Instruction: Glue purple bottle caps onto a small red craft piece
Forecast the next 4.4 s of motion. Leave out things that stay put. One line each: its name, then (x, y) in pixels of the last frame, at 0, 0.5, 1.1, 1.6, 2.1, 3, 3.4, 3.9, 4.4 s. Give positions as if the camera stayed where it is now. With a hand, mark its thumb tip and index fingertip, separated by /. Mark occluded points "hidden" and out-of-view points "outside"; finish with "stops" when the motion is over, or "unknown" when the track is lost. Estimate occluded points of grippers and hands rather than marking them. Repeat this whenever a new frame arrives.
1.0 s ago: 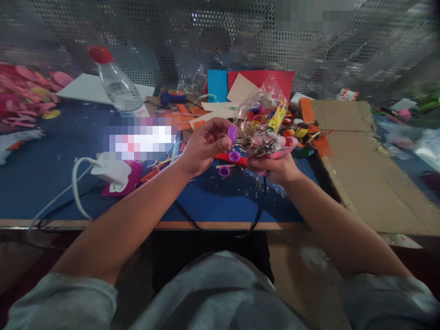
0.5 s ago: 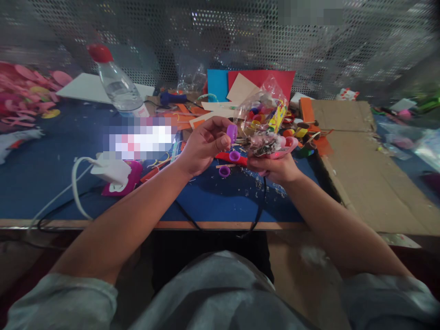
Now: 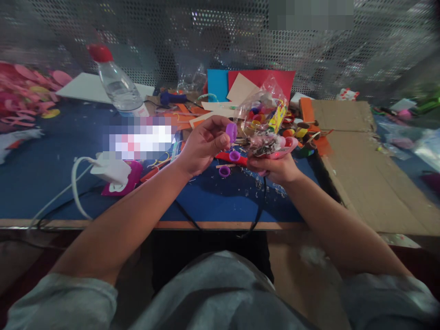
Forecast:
left hand: (231, 135)/(230, 128) (229, 133)/(228, 128) (226, 131)/(227, 127) (227, 127)/(227, 127) (224, 126)/(227, 127) (220, 126)/(227, 126) (221, 127)/(228, 127) (222, 125)/(228, 128) (226, 125)/(229, 128)
right hand: (248, 163)/(251, 154) (247, 163)/(251, 153) (248, 162)/(249, 150) (247, 161)/(247, 149) (248, 161)/(252, 152) (249, 160)/(255, 159) (250, 159)/(257, 159) stops

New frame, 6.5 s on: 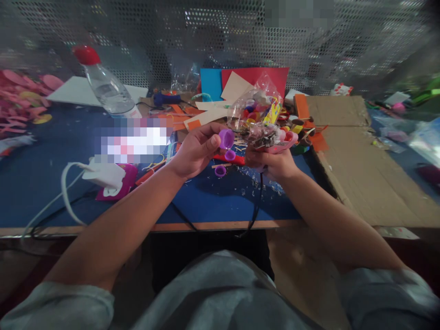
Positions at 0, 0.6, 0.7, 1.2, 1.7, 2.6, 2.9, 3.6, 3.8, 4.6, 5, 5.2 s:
purple bottle cap: (227, 139) (228, 141) (229, 141) (229, 141) (229, 141) (229, 137) (230, 137) (192, 108) (190, 106) (215, 124) (226, 131) (228, 132)
purple bottle cap: (230, 156) (230, 156) (230, 156) (230, 156) (230, 156) (230, 156) (230, 156) (230, 156) (230, 156) (236, 146) (243, 143) (249, 138)
pink hot glue gun with wrapped nozzle: (271, 138) (271, 139) (271, 139) (272, 140) (272, 141) (272, 140) (272, 140) (259, 136) (247, 135) (264, 126) (271, 127) (282, 129)
left hand: (218, 131)/(226, 137) (225, 136)/(226, 138) (225, 137)/(226, 138) (226, 138)/(226, 139) (228, 139)/(226, 140) (227, 139)/(225, 134) (231, 142)/(227, 132) (191, 103)/(195, 107) (186, 104)/(192, 107) (214, 117)/(213, 127) (222, 126)/(223, 132) (224, 128)/(225, 133)
right hand: (244, 155)/(256, 155) (244, 156)/(257, 157) (244, 156)/(256, 156) (243, 157)/(255, 156) (244, 158)/(245, 153) (246, 155)/(254, 153) (246, 156)/(255, 154) (235, 148)/(247, 139) (232, 156)/(240, 137) (231, 151)/(244, 132) (233, 150)/(242, 136) (239, 147)/(245, 134)

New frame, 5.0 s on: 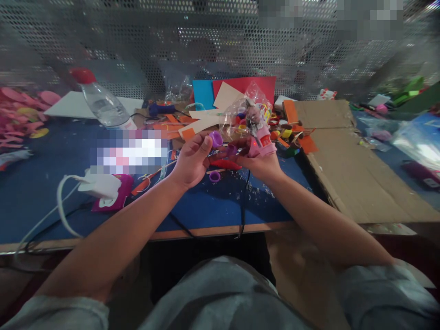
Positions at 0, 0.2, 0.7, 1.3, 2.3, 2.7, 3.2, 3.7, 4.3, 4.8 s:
purple bottle cap: (216, 139) (218, 140) (225, 149) (230, 153) (230, 155) stops
pink hot glue gun with wrapped nozzle: (260, 134) (269, 136) (284, 144) (287, 145) (286, 148) (287, 148) (289, 148) (292, 148) (290, 148) (287, 146)
left hand: (211, 135)/(215, 140) (213, 137)/(216, 141) (230, 160)/(223, 143) (237, 164)/(226, 147) (239, 167)/(227, 149) (237, 166)/(225, 148) (238, 172)/(228, 150) (235, 175)/(227, 153) (235, 175)/(225, 156) (235, 173)/(224, 155)
right hand: (225, 157)/(234, 143) (229, 154)/(236, 141) (233, 162)/(239, 143) (229, 166)/(238, 140) (232, 168)/(246, 142) (231, 167)/(243, 147) (230, 169)/(248, 149) (233, 172)/(247, 144) (231, 169)/(246, 149) (229, 166)/(237, 149)

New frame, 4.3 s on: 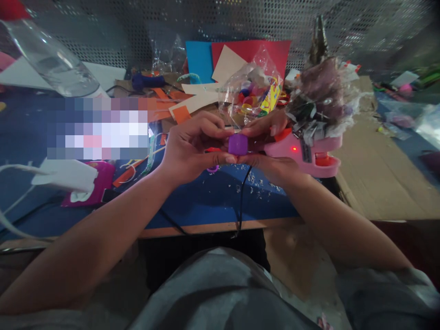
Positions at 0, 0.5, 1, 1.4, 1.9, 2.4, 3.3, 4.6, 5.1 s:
purple bottle cap: (234, 144) (233, 142) (232, 139) (229, 136) (229, 137) (231, 138) stops
purple bottle cap: (243, 144) (243, 142) (240, 138) (238, 134) (237, 135) (239, 136) stops
pink hot glue gun with wrapped nozzle: (313, 133) (307, 130) (292, 119) (291, 118) (289, 118) (290, 117) (292, 117) (295, 120) (297, 123)
left hand: (237, 168)/(225, 142) (237, 165)/(223, 141) (240, 161)/(234, 129) (238, 157)/(233, 127) (237, 163)/(234, 128) (235, 158)/(228, 130) (235, 157)/(230, 129) (235, 156)/(235, 129) (237, 157)/(235, 129)
right hand: (232, 159)/(251, 134) (229, 154)/(240, 133) (236, 146)/(250, 129) (235, 150)/(254, 130) (232, 149)/(245, 132) (231, 151)/(251, 132) (235, 151)/(258, 131) (229, 151)/(247, 123) (232, 156)/(259, 135)

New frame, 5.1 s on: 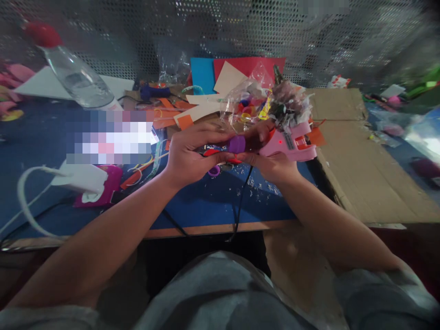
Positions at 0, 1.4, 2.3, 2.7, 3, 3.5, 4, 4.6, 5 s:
purple bottle cap: (233, 145) (233, 143) (229, 149) (230, 148) (200, 124) (185, 113) (184, 114) (182, 117) (188, 125)
purple bottle cap: (241, 144) (240, 145) (235, 149) (235, 149) (206, 123) (191, 113) (189, 114) (188, 118) (196, 125)
pink hot glue gun with wrapped nozzle: (289, 132) (281, 130) (272, 137) (266, 136) (247, 133) (248, 130) (244, 136) (243, 139) (243, 143)
left hand: (237, 161)/(236, 136) (236, 159)/(237, 136) (232, 148)/(229, 138) (232, 145)/(226, 134) (207, 118)/(193, 114) (190, 105)/(177, 110) (183, 109)/(176, 110) (168, 94)/(188, 120) (168, 90)/(198, 128)
right hand: (233, 161)/(257, 141) (231, 160)/(254, 142) (225, 159)/(248, 147) (226, 158)/(244, 147) (227, 149)/(235, 145) (229, 160)/(227, 139) (228, 146)/(231, 146) (238, 136)/(243, 128) (239, 141)/(243, 133)

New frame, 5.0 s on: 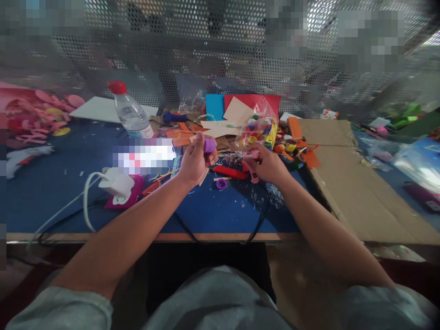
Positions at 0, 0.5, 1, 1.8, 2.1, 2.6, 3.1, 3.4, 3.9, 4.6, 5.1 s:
purple bottle cap: (207, 146) (234, 168) (236, 165) (235, 161) (233, 159) (229, 162) (224, 164) (226, 160) (231, 168) (234, 168) (225, 151)
purple bottle cap: (212, 146) (241, 169) (242, 166) (246, 162) (248, 160) (244, 161) (248, 161) (254, 165) (253, 172) hidden hidden
left hand: (196, 122)/(213, 148) (246, 172)/(240, 168) (242, 169)/(237, 160) (241, 167)/(238, 158) (237, 163)/(234, 154) (231, 167)/(230, 156) (230, 165)/(232, 156) (231, 168)/(236, 152) (236, 178)/(248, 158) (237, 175)/(249, 158) (232, 159)/(229, 150)
right hand: (245, 159)/(248, 153) (232, 176)/(230, 159) (234, 174)/(234, 159) (238, 174)/(239, 156) (242, 169)/(243, 153) (239, 172)/(246, 156) (240, 167)/(249, 156) (243, 167)/(243, 165) (235, 172)/(233, 169) (238, 166)/(239, 169) (242, 170)/(246, 178)

